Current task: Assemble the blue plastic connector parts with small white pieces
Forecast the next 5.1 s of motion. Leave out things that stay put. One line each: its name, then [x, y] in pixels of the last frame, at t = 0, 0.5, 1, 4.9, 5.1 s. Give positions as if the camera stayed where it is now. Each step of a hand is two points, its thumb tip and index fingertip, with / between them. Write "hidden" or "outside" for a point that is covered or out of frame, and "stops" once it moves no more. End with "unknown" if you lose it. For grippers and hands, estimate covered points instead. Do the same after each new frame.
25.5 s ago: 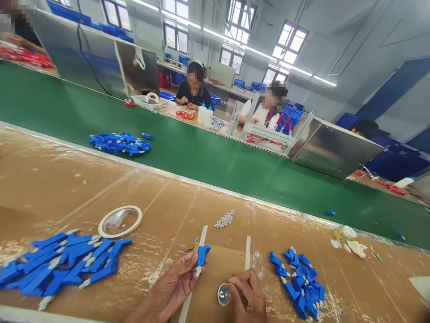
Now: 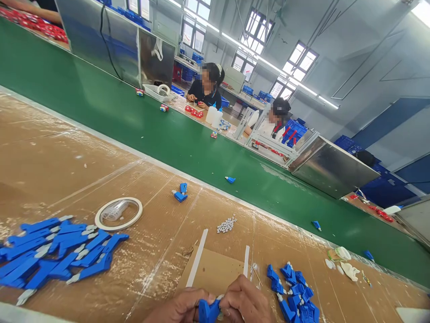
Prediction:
blue connector with white tip: [210, 310] [210, 319] [209, 320] [177, 200] [177, 200]
blue connector with white tip: [230, 179] [230, 179] [230, 179] hidden [253, 272]
blue connector with white tip: [316, 225] [316, 225] [316, 225] [280, 223] [286, 257]
right hand: [223, 311]/[217, 319] [216, 317]/outside outside [269, 222]/[270, 221] [280, 259]/[275, 243]

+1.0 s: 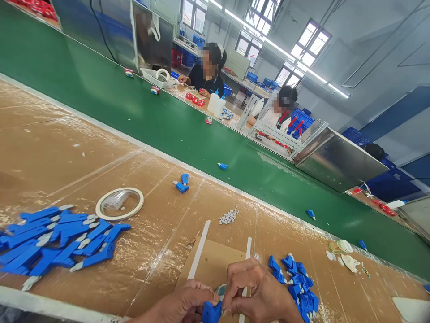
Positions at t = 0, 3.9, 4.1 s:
blue connector with white tip: [212, 311] [179, 192] [179, 192]
blue connector with white tip: [222, 166] hidden [229, 252]
blue connector with white tip: [310, 214] [283, 216] [289, 250]
right hand: [216, 315]/[219, 316] [272, 215]/[273, 213] [282, 251]/[278, 235]

